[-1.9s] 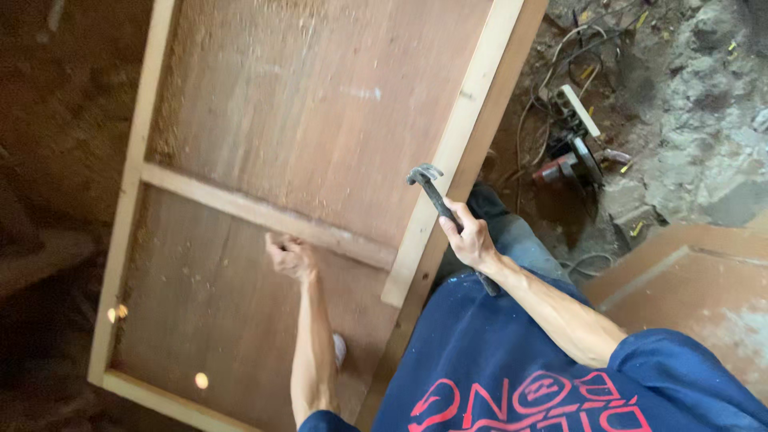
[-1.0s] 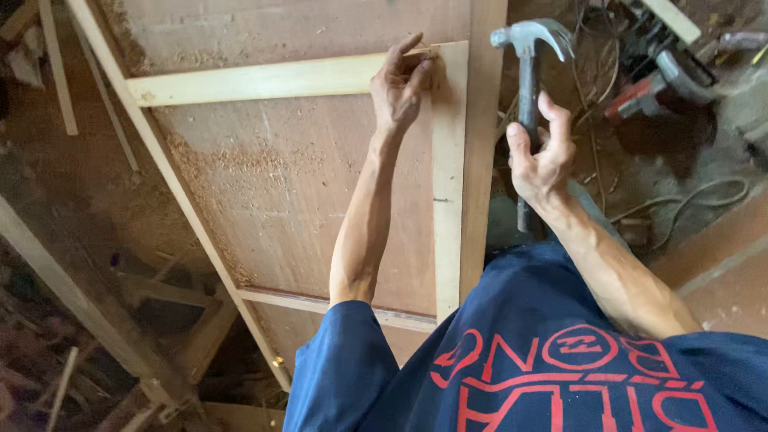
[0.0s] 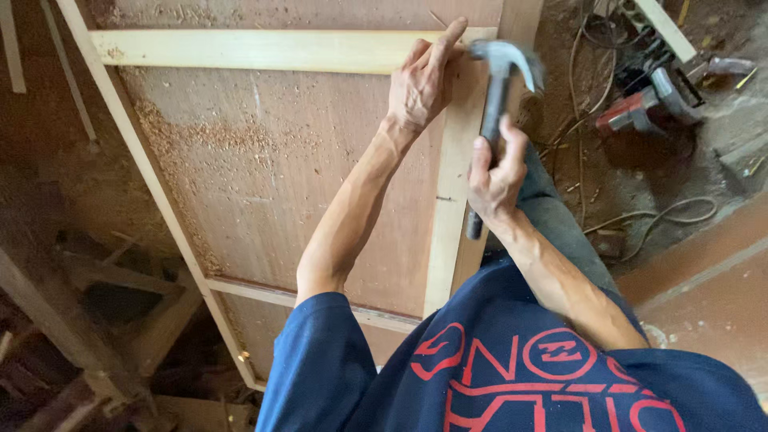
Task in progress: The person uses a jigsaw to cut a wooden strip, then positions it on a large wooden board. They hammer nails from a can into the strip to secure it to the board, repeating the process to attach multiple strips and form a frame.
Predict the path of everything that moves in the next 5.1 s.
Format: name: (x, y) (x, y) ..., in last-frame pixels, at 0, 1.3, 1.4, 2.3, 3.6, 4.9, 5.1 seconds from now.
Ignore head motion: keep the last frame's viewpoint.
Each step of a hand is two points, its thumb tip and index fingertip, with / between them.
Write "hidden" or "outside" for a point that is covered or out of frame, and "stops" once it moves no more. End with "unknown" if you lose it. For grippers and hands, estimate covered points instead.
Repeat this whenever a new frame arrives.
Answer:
claw hammer with dark handle: (492, 120) (490, 110) (486, 105) (506, 116) (467, 113) (409, 207) (406, 280)
left hand: (450, 55)/(459, 16) (454, 55)/(454, 29) (439, 40)/(441, 5) (452, 22)/outside (425, 22)/outside (351, 276)/(349, 272) (370, 413)/(369, 423)
right hand: (479, 138)/(497, 113) (472, 134)/(494, 110) (472, 131)/(492, 110) (482, 129)/(504, 108) (472, 131)/(486, 105) (423, 224)/(414, 194) (414, 290)/(398, 271)

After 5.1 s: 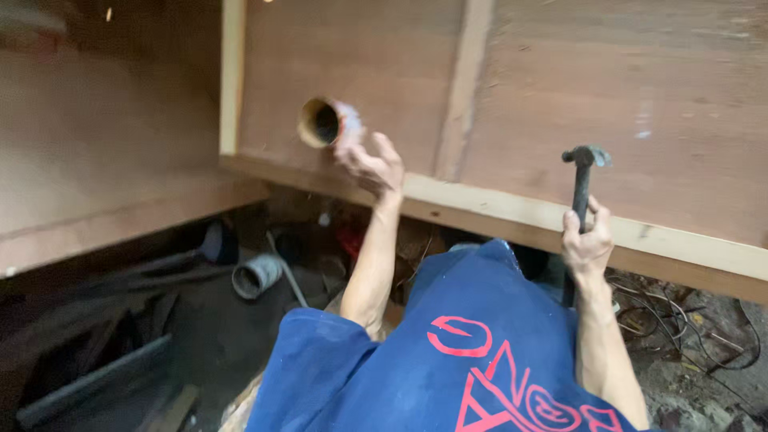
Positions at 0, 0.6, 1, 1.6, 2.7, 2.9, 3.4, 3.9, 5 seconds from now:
claw hammer with dark handle: (581, 204) (516, 185) (518, 166) (599, 167) outside outside outside outside outside
left hand: (373, 134)/(355, 131) (360, 123)/(347, 110) (425, 55)/(425, 55) (455, 52)/(452, 53) outside outside outside outside outside
right hand: (569, 212)/(590, 196) (505, 189)/(522, 174) (506, 172)/(521, 159) (588, 167)/(608, 158) outside outside outside outside outside

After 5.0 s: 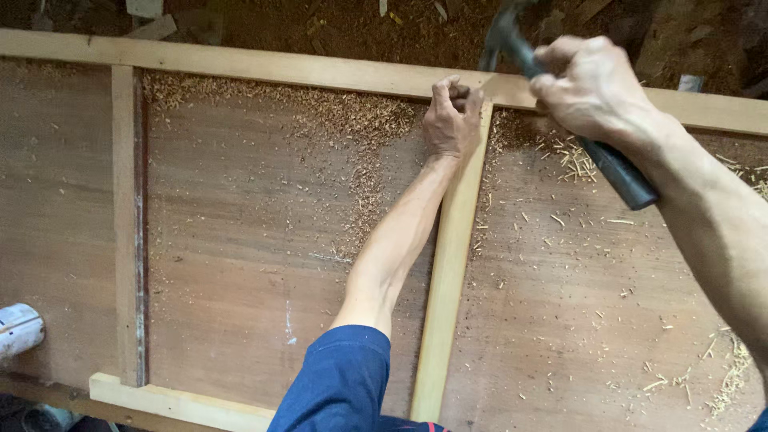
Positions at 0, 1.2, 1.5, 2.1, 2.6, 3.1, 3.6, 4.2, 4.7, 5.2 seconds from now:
claw hammer with dark handle: (558, 102) (560, 107) (570, 109) (525, 147) (453, 326) (204, 393) (156, 405) (223, 415) outside outside
left hand: (469, 87)/(453, 80) (446, 97)/(443, 79) (451, 95)/(444, 81) (449, 81)/(445, 66) (434, 238)/(419, 220) (167, 339)/(165, 336) (120, 248)/(115, 240) (81, 287)/(85, 280) (109, 325)/(119, 311) (345, 423)/(346, 403)
right hand: (540, 84)/(539, 58) (541, 107)/(545, 85) (555, 114)/(569, 84) (518, 154)/(516, 133) (439, 331)/(459, 308) (193, 404)/(205, 369) (142, 415)/(162, 381) (212, 421)/(237, 393) outside outside

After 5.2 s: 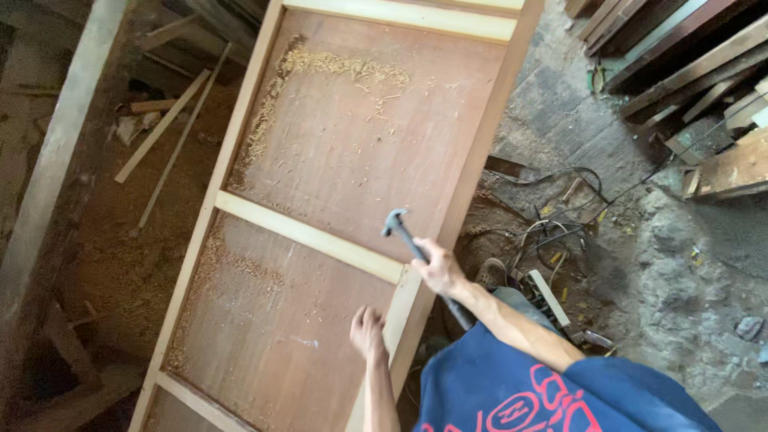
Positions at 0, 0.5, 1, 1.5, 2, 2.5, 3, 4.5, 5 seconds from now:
claw hammer with dark handle: (422, 258) (563, 177) (537, 56) (549, 75) (537, 53) (530, 45) (525, 36) (543, 45) (522, 29)
left hand: (370, 310)/(367, 307) (472, 149)/(470, 152) (499, 32)/(491, 23) (515, 24)/(513, 13) (517, 28)/(518, 17) (517, 28)/(522, 10) (494, 7)/outside (492, 5)/(492, 2) outside
right hand: (414, 259)/(415, 238) (548, 180)/(570, 164) (536, 65)/(543, 52) (541, 82)/(555, 73) (529, 61)/(544, 50) (521, 52)/(537, 42) (519, 39)/(531, 33) (515, 50)/(527, 45) (520, 29)/(531, 22)

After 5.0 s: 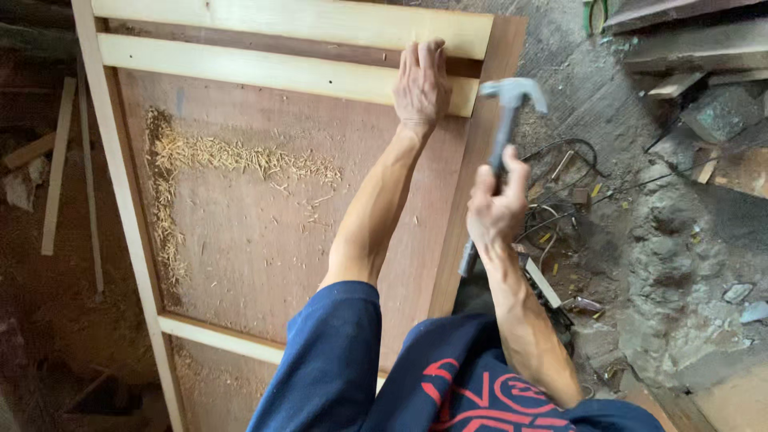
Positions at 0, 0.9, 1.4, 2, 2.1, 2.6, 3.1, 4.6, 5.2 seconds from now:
claw hammer with dark handle: (497, 158) (541, 153) (543, 166) (544, 152) (544, 140) (524, 104) (520, 113) (509, 102) (544, 119)
left hand: (441, 44)/(438, 36) (444, 50)/(441, 43) (486, 21)/outside (491, 29)/(491, 15) (494, 32)/(496, 20) (493, 48)/(506, 18) (484, 53)/(506, 8) (464, 50)/(466, 15) (461, 53)/(463, 12)
right hand: (493, 160)/(511, 147) (508, 169)/(512, 167) (528, 173)/(553, 151) (528, 161)/(553, 140) (529, 148)/(554, 127) (512, 116)/(538, 92) (511, 117)/(534, 98) (499, 120)/(520, 105) (512, 110)/(537, 100)

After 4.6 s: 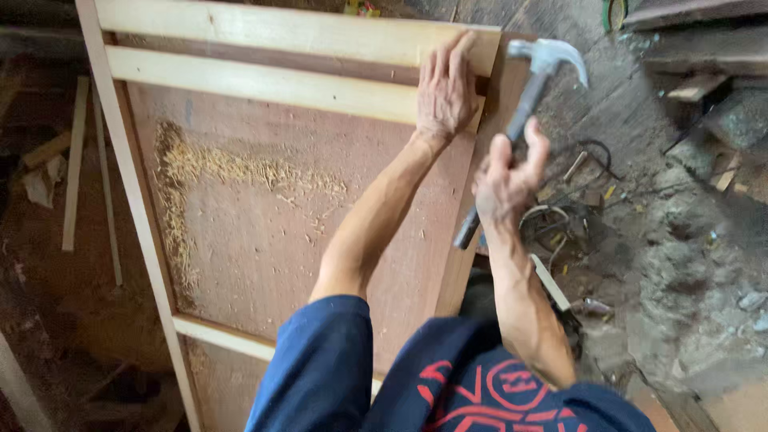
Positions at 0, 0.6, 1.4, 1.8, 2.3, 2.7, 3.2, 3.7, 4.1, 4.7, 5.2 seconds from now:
claw hammer with dark handle: (514, 130) (548, 150) (541, 137) (528, 135) (540, 115) (570, 131) (526, 129) (528, 214) (497, 273) (412, 387) (383, 429)
left hand: (469, 70)/(472, 36) (466, 71)/(469, 32) (460, 69)/(465, 39) (460, 79)/(462, 52) (459, 72)/(464, 40) (462, 77)/(462, 43) (461, 76)/(446, 57) (463, 225)/(436, 219) (463, 327)/(445, 331) (398, 383)/(388, 407) (403, 410)/(399, 404)
right hand: (503, 147)/(525, 132) (516, 140)/(542, 130) (514, 145)/(535, 132) (504, 146)/(527, 135) (518, 136)/(536, 117) (537, 139)/(565, 119) (508, 144)/(535, 103) (523, 236)/(527, 191) (503, 292)/(484, 258) (422, 397)/(398, 377) outside/(369, 424)

